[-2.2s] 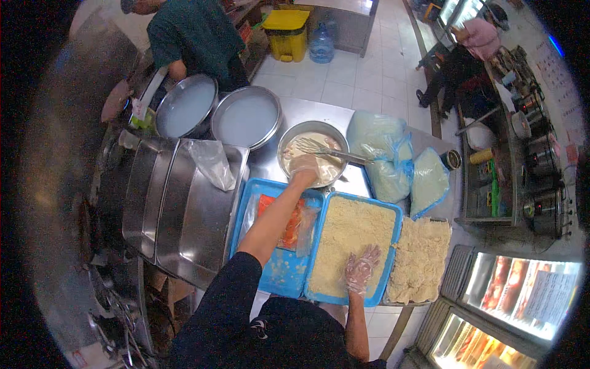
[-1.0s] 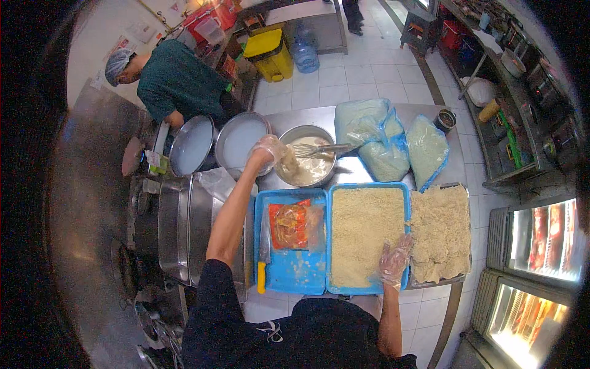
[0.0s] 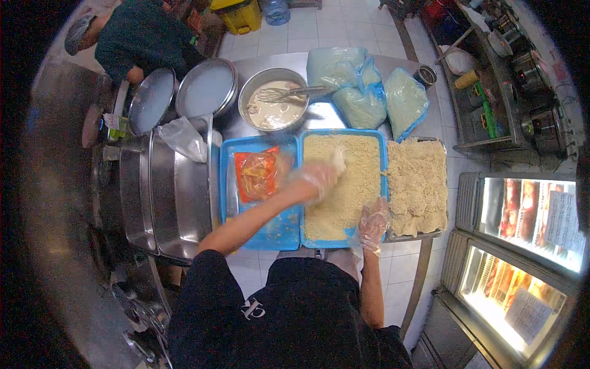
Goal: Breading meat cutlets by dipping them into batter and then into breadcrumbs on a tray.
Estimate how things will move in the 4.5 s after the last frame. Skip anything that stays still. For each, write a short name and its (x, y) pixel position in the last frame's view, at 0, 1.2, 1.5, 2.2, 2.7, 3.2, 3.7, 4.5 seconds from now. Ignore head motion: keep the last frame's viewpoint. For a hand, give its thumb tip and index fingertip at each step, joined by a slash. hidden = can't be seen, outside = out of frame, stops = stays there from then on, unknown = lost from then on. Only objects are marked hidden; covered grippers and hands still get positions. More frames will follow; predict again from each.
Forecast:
battered meat cutlet: (336, 161) hidden hidden hidden hidden hidden hidden (343, 172)
left hand: (325, 176)/(322, 173) (273, 230)/(269, 224) (278, 234)/(275, 228) stops
right hand: (365, 208)/(381, 199) (354, 174)/(359, 154) (336, 188)/(351, 167) (354, 167)/(351, 142) (352, 184)/(347, 160) (368, 172)/(370, 159) (356, 204)/(364, 192) (329, 179)/(334, 154)

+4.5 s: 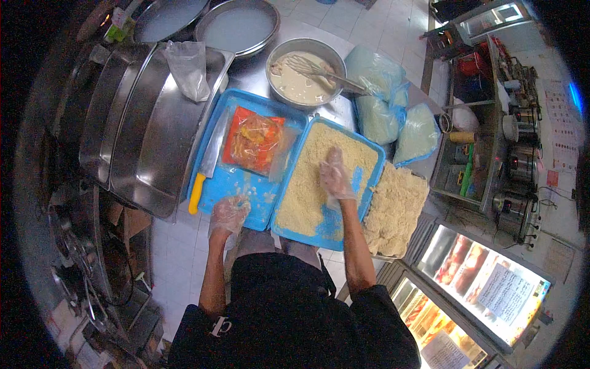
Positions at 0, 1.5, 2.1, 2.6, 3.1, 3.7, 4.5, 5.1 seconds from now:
battered meat cutlet: (334, 171) (395, 243) (388, 238) (385, 238) hidden hidden hidden hidden
left hand: (247, 208)/(243, 200) (252, 197)/(250, 187) (255, 210)/(253, 199) (255, 208)/(252, 198) (257, 206)/(250, 197) (288, 75)/(285, 75) (275, 71)/(267, 67) (279, 77)/(271, 72)
right hand: (317, 171)/(331, 149) (399, 246)/(403, 239) (401, 234)/(398, 226) (400, 241)/(401, 241) (374, 229)/(382, 225) (373, 235)/(383, 225) (359, 240)/(371, 229) (361, 239)/(368, 233)

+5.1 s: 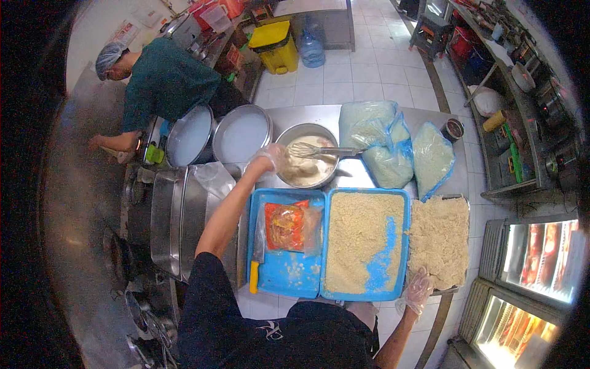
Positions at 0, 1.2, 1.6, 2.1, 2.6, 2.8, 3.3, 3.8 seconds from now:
battered meat cutlet: hidden (291, 168) (296, 164) (290, 166) (296, 160) (295, 159) (294, 146) (294, 169)
left hand: (290, 164)/(284, 161) (293, 166)/(283, 159) (301, 162)/(290, 155) (289, 160)/(287, 159) (293, 149)/(288, 147) (296, 150)/(289, 146) (296, 139)/(291, 129) (302, 150)/(296, 149)

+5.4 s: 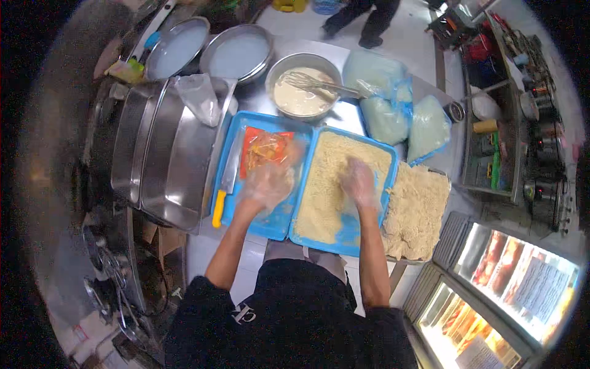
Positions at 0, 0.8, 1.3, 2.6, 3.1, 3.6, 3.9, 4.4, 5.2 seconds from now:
battered meat cutlet: hidden hidden hidden hidden hidden hidden (346, 178) (349, 181) (343, 191)
left hand: (284, 186)/(279, 178) (245, 222)/(240, 218) (243, 226)/(237, 225) (247, 228)/(242, 224) (246, 232)/(242, 228) (244, 233)/(239, 228) (247, 228)/(242, 221) stops
right hand: (337, 175)/(346, 161) (337, 177)/(343, 159) (352, 172)/(361, 147) (331, 168)/(343, 151) (321, 188)/(342, 167) (337, 194)/(345, 168) (343, 182)/(347, 164) (356, 192)/(368, 182) (327, 194)/(346, 179)

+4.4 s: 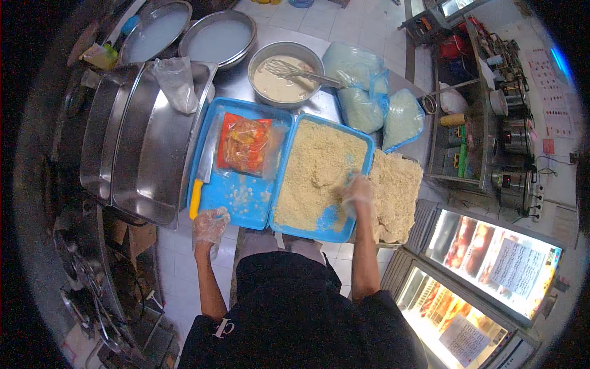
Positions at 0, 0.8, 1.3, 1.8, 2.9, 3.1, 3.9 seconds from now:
battered meat cutlet: (327, 173) (323, 182) (326, 169) (319, 179) (391, 232) (385, 225) hidden
left hand: (224, 221)/(218, 218) (225, 219)/(218, 214) (225, 217)/(219, 212) (221, 200)/(218, 193) (244, 198)/(236, 188) (243, 188)/(234, 184) (303, 90)/(298, 87)
right hand: (334, 184)/(346, 174) (307, 185)/(326, 170) (333, 171)/(342, 157) (313, 176)/(324, 168) (381, 218)/(398, 218) (379, 217)/(394, 214) (350, 207)/(355, 203)

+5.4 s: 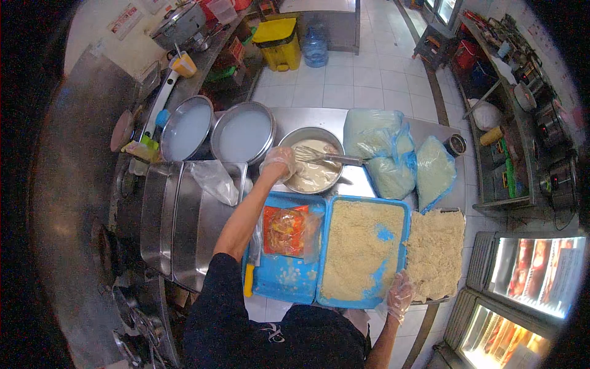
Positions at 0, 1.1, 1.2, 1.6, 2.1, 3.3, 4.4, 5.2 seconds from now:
battered meat cutlet: hidden (296, 157) (296, 155) (293, 155) (294, 156) (299, 137) (341, 226) (364, 226)
left hand: (291, 162)/(286, 160) (294, 146)/(286, 140) (292, 146)/(284, 140) (291, 145)/(284, 139) (290, 146)/(283, 140) (297, 129)/(289, 122) (346, 215)/(341, 207) (276, 273)/(272, 264)
right hand: (397, 276)/(402, 273) (398, 275)/(402, 271) (397, 276)/(402, 273) (396, 278)/(401, 274) (396, 278)/(401, 274) (397, 281)/(401, 278) (398, 286)/(403, 282) (383, 248)/(391, 234)

